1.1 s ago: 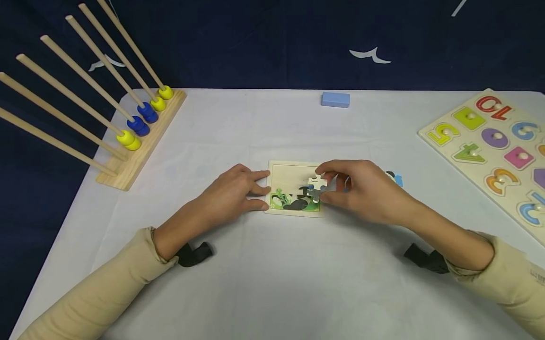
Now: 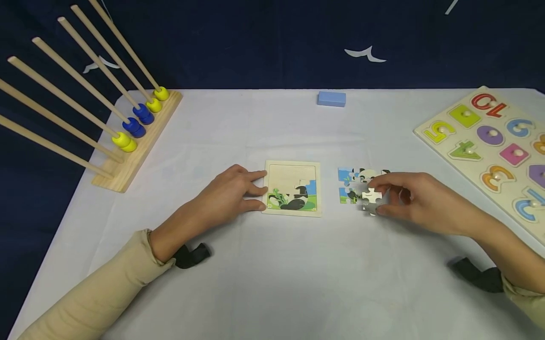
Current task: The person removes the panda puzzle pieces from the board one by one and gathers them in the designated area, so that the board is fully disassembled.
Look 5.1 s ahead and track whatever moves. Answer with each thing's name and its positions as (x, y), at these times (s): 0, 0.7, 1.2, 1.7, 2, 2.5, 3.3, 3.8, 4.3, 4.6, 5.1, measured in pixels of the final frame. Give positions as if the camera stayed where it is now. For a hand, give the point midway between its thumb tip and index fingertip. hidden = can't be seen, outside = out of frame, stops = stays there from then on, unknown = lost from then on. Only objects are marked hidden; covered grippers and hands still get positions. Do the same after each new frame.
blue puzzle piece with panda shoulder: (307, 188) (307, 188) (307, 188) (307, 188) (307, 188) (307, 188) (308, 188) (308, 188) (308, 187) (307, 186) (326, 193)
right hand: (380, 203) (378, 199) (377, 198) (376, 197) (360, 198) (316, 193) (310, 193) (311, 192) (313, 188) (313, 188) (328, 195)

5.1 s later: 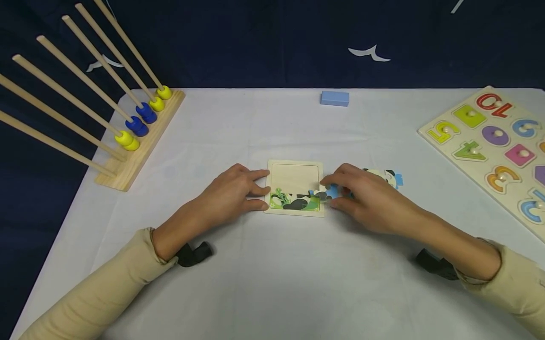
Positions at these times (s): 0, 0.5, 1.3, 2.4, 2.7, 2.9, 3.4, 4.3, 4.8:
blue puzzle piece with panda shoulder: (330, 193) (365, 196) (400, 198) stops
right hand: (331, 196) (366, 202) (403, 202) (401, 201) (390, 200) (372, 199) (330, 199) (285, 204) (284, 202)

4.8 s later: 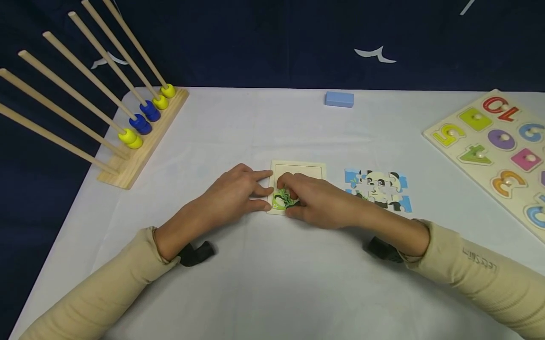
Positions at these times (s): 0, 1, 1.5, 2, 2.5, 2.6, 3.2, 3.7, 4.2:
green corner puzzle piece with bamboo and panda foot: (281, 200) (281, 199) (281, 199) (288, 199) (314, 207) (321, 207) (349, 216) (354, 222) (354, 222)
right hand: (288, 203) (289, 198) (290, 195) (299, 192) (324, 201) (330, 203) (357, 212) (362, 218) (362, 217)

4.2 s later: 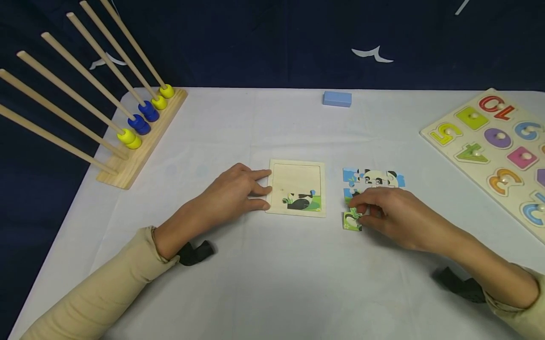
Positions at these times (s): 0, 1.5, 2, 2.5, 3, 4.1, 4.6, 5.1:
black panda leg puzzle piece: (297, 202) (297, 202) (297, 202) (297, 202) (296, 202) (296, 202) (308, 202) (337, 205)
right hand: (360, 216) (360, 214) (328, 208) (306, 209) (308, 206) (311, 200) (323, 200) (353, 205)

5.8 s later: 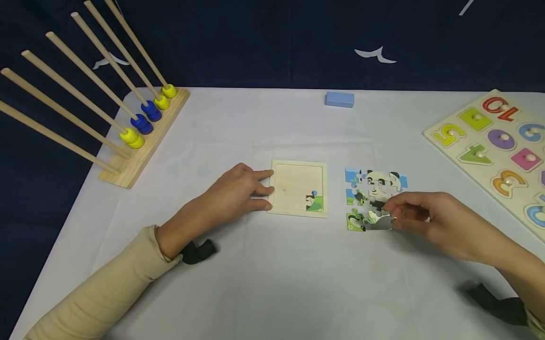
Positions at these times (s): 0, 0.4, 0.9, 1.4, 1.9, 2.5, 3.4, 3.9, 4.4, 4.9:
right hand: (394, 219) (396, 226) (397, 225) (397, 225) (397, 224) (340, 215) (322, 205) (325, 202) (320, 198) (327, 199)

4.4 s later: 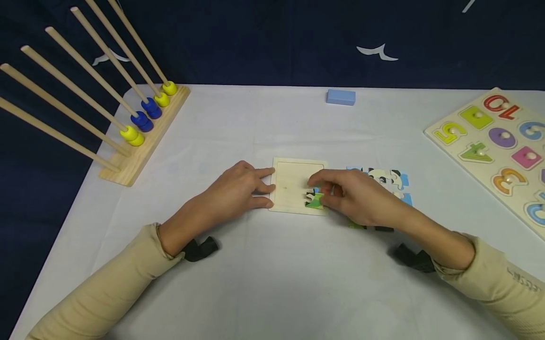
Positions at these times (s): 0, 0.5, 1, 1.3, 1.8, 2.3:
green grass corner puzzle piece: (314, 199) (322, 203) (343, 210) (360, 215) (380, 222) (404, 229)
right hand: (322, 196) (329, 197) (352, 206) (369, 209) (385, 216) (408, 223)

